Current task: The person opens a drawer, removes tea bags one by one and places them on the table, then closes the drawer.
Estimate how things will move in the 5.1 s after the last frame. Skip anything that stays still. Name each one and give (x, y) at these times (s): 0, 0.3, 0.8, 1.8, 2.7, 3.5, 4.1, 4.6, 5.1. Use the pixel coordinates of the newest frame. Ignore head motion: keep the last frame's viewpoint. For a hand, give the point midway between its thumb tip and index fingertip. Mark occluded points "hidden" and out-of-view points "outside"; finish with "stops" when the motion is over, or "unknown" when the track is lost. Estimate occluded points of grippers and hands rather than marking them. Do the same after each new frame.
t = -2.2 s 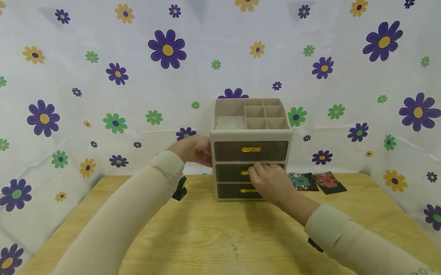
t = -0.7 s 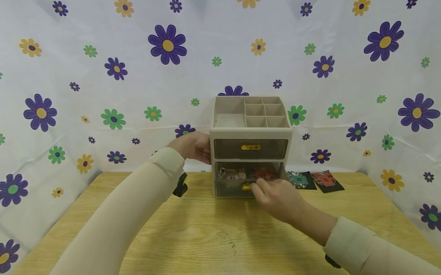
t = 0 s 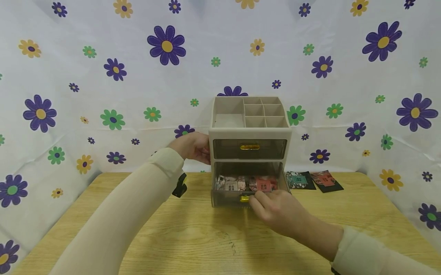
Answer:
coral and black tea bag: (263, 184) (263, 184) (263, 184) hidden (259, 190) (271, 173) (280, 161) (305, 158) (312, 186)
right hand: (247, 195) (246, 199) (248, 202) (243, 188) (252, 187) (251, 176) (272, 165) (296, 159) (298, 184)

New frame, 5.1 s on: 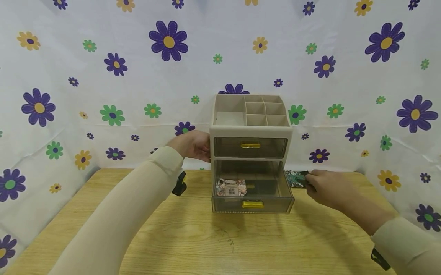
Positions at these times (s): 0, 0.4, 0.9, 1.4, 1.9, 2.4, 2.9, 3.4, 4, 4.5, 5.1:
coral and black tea bag: (312, 186) (308, 198) (307, 212) (306, 202) (305, 199) stops
right hand: (297, 183) (296, 197) (288, 222) (286, 212) (284, 210) (281, 201) (271, 172) (238, 185) (224, 184) stops

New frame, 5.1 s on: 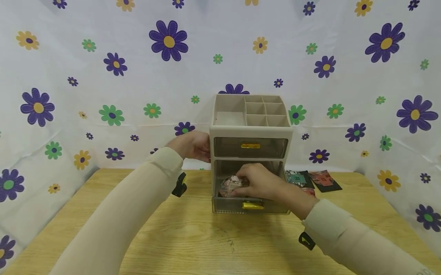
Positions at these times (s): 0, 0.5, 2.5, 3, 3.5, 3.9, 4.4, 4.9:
beige and black tea bag: (233, 186) (246, 184) hidden (334, 201) stops
right hand: (227, 186) (245, 178) unknown

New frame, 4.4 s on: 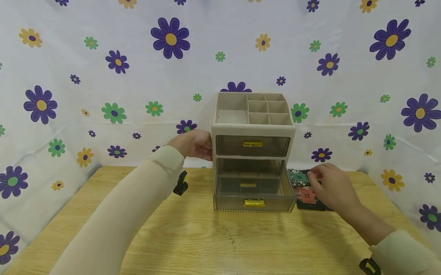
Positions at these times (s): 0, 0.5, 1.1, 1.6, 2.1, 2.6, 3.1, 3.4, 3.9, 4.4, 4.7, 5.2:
translucent drawer with gold handle: (254, 192) (254, 192) (253, 192) (253, 190) (253, 190) (252, 188) (250, 183) (250, 178) (250, 172) (250, 167) stops
left hand: (209, 146) (210, 147) (210, 147) (210, 146) (210, 146) (210, 145) (210, 146) (210, 146) (210, 147) (209, 147) (208, 147) (210, 161)
right hand: (297, 172) (267, 182) (252, 197) (253, 194) (252, 194) (250, 191) (247, 182) (248, 176) (247, 168) (250, 168) (252, 179) (245, 184)

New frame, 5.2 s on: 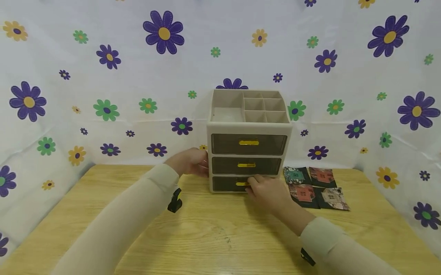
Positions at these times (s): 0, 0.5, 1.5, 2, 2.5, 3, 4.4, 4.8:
translucent drawer with gold handle: (245, 183) (244, 184) (245, 191) (245, 198) (246, 204) (246, 208) stops
coral and black tea bag: hidden hidden hidden (257, 197) (257, 197) (257, 197) (260, 201) (268, 189)
right hand: (241, 183) (240, 180) (241, 190) (242, 198) (243, 208) (242, 212) (244, 190) (261, 176)

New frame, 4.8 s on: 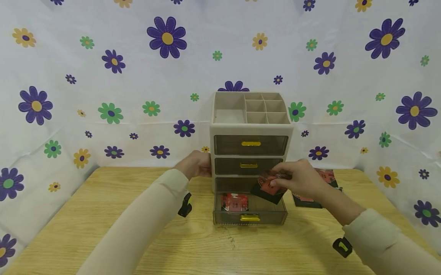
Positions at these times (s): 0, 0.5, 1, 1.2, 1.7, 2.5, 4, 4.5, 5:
coral and black tea bag: (269, 187) (302, 186) (318, 220) (317, 220) (317, 221) (316, 218) stops
bright red and black tea bag: (235, 202) (235, 202) (235, 202) (235, 202) (235, 202) (235, 202) (234, 198) (243, 191) (286, 184)
right hand: (262, 176) (293, 176) (298, 203) (297, 205) (295, 205) (279, 181) (223, 196) (237, 181) (279, 172)

